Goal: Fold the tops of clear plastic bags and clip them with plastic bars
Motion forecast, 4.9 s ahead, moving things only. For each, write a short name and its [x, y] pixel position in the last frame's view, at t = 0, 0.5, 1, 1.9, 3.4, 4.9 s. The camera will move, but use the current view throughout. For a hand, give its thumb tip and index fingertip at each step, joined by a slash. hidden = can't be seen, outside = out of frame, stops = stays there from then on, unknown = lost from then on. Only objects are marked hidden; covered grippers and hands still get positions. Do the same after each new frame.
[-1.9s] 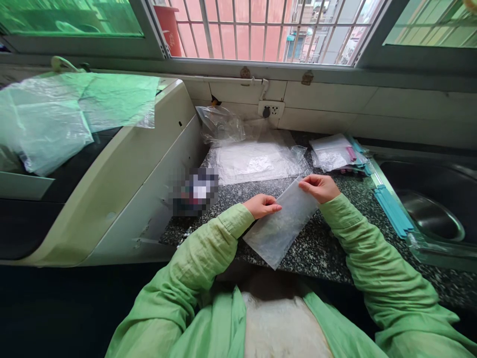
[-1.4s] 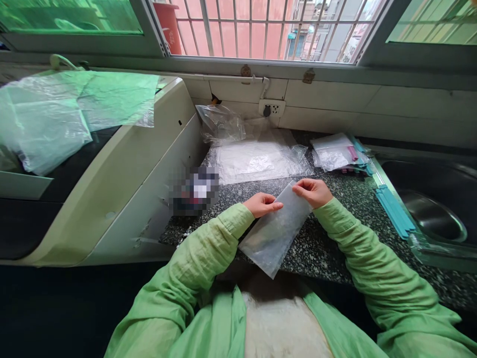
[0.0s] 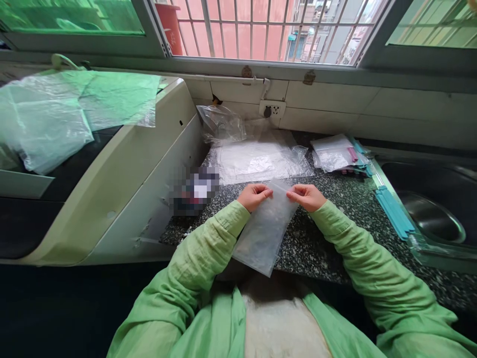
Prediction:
teal plastic sealing clip: hidden hidden hidden [376, 203] [279, 190] [277, 193]
left hand: [277, 192]/[272, 199] [274, 189]/[270, 197] [274, 188]/[271, 195] [272, 189]/[269, 196] [266, 192]/[269, 191] [268, 178]/[265, 194]
right hand: [284, 194]/[288, 199] [285, 192]/[287, 196] [387, 181]/[387, 184] [378, 215]/[382, 218] [290, 198]/[290, 196] [282, 200]/[285, 199]

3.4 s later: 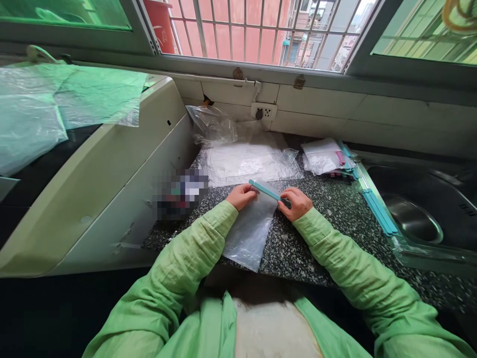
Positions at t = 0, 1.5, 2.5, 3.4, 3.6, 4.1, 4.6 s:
teal plastic sealing clip: [268, 193] [266, 196] [266, 195] [267, 194] [268, 194] [271, 191] [278, 190]
left hand: [255, 194]/[258, 194] [257, 181]/[254, 197] [254, 180]/[254, 193] stops
right hand: [279, 201]/[279, 199] [271, 203]/[275, 202] [272, 202]/[276, 202] [273, 201]/[277, 198] [274, 200]/[278, 197] [278, 197]/[281, 194] [286, 193]/[288, 190]

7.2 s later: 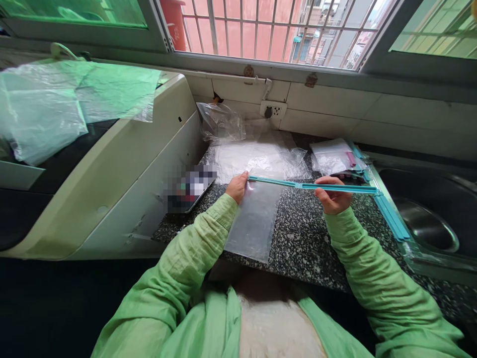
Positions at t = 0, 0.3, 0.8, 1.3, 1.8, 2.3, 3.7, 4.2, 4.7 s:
teal plastic sealing clip: [304, 186] [304, 187] [304, 190] [304, 192] [300, 195] [301, 195] [300, 194] [295, 197] [293, 196]
left hand: [250, 170]/[254, 182] [250, 169]/[253, 183] [254, 169]/[254, 183] [255, 169]/[255, 184] [256, 168]/[255, 184] [261, 180]/[258, 183] [266, 185]/[261, 187] stops
right hand: [315, 187]/[316, 183] [310, 189]/[310, 186] [306, 191]/[305, 188] [299, 193]/[300, 190] [293, 196]/[294, 193] [294, 195]/[296, 193] [293, 194]/[295, 191] [290, 199]/[291, 196] [290, 197]/[291, 197]

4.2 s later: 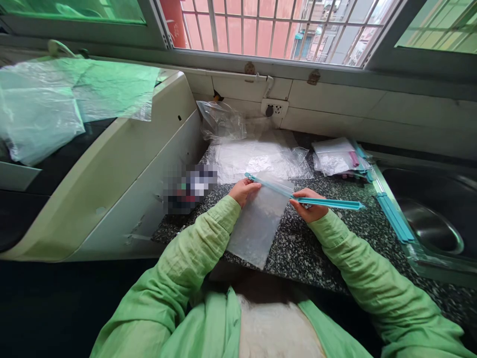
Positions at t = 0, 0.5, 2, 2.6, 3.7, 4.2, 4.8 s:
teal plastic sealing clip: [297, 198] [295, 197] [295, 197] [284, 191] [269, 186] stops
right hand: [291, 200]/[293, 197] [291, 198]/[292, 197] [296, 200]/[295, 195] [295, 201]/[299, 197] [291, 200]/[286, 193] stops

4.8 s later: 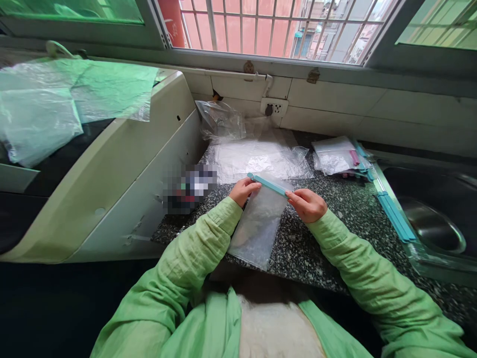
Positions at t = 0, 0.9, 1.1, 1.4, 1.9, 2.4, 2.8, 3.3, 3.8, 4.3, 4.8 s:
small clear plastic bag: [259, 225] [259, 237] [260, 241] [258, 242] [261, 243] [262, 242] [265, 240] [273, 238] [276, 237] [279, 227] [283, 224]
teal plastic sealing clip: [268, 184] [280, 206] [283, 210] [282, 211] [281, 208] [281, 205] [280, 202] [284, 198] [284, 196] [292, 191] [295, 186]
left hand: [262, 184]/[258, 188] [276, 193]/[268, 199] [279, 199]/[272, 203] [280, 200]/[271, 204] [279, 198]/[270, 202] [279, 196]/[268, 202] [278, 194]/[268, 201] [282, 202]/[274, 205] [284, 202]/[276, 207] [283, 206]/[273, 212] [287, 208]/[276, 216]
right hand: [291, 199]/[284, 193] [287, 201]/[285, 192] [279, 209]/[281, 208] [278, 209]/[284, 212] [278, 207]/[284, 210] [279, 205]/[284, 208] [280, 203]/[285, 206] [286, 199]/[291, 202] [288, 198]/[293, 200] [294, 194]/[299, 196] [299, 189]/[302, 193]

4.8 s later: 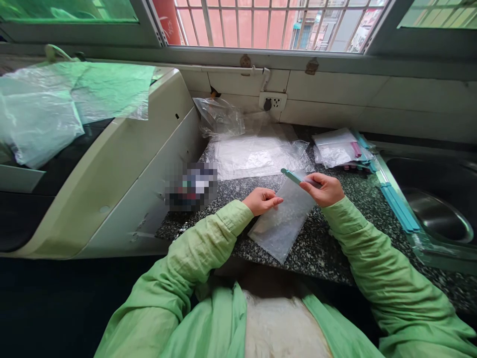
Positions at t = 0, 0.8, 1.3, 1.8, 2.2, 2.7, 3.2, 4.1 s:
small clear plastic bag: [284, 218] [290, 208] [293, 204] [298, 200] [299, 200] [289, 210] [287, 212] [280, 223]
teal plastic sealing clip: [295, 179] [306, 173] [310, 170] [316, 166] [316, 166] [305, 174] [302, 175] [291, 183]
left hand: [287, 201]/[276, 210] [284, 202]/[271, 209] [284, 201]/[271, 207] [284, 206]/[263, 206] [284, 209]/[262, 204] [285, 206]/[268, 210] [285, 205]/[268, 211] [283, 201]/[276, 210]
right hand: [299, 182]/[302, 186] [308, 177]/[311, 181] [313, 174]/[315, 177] [318, 171]/[321, 175] [318, 169]/[321, 173] [309, 177]/[311, 180] [307, 179]/[309, 181] [296, 186]/[299, 189]

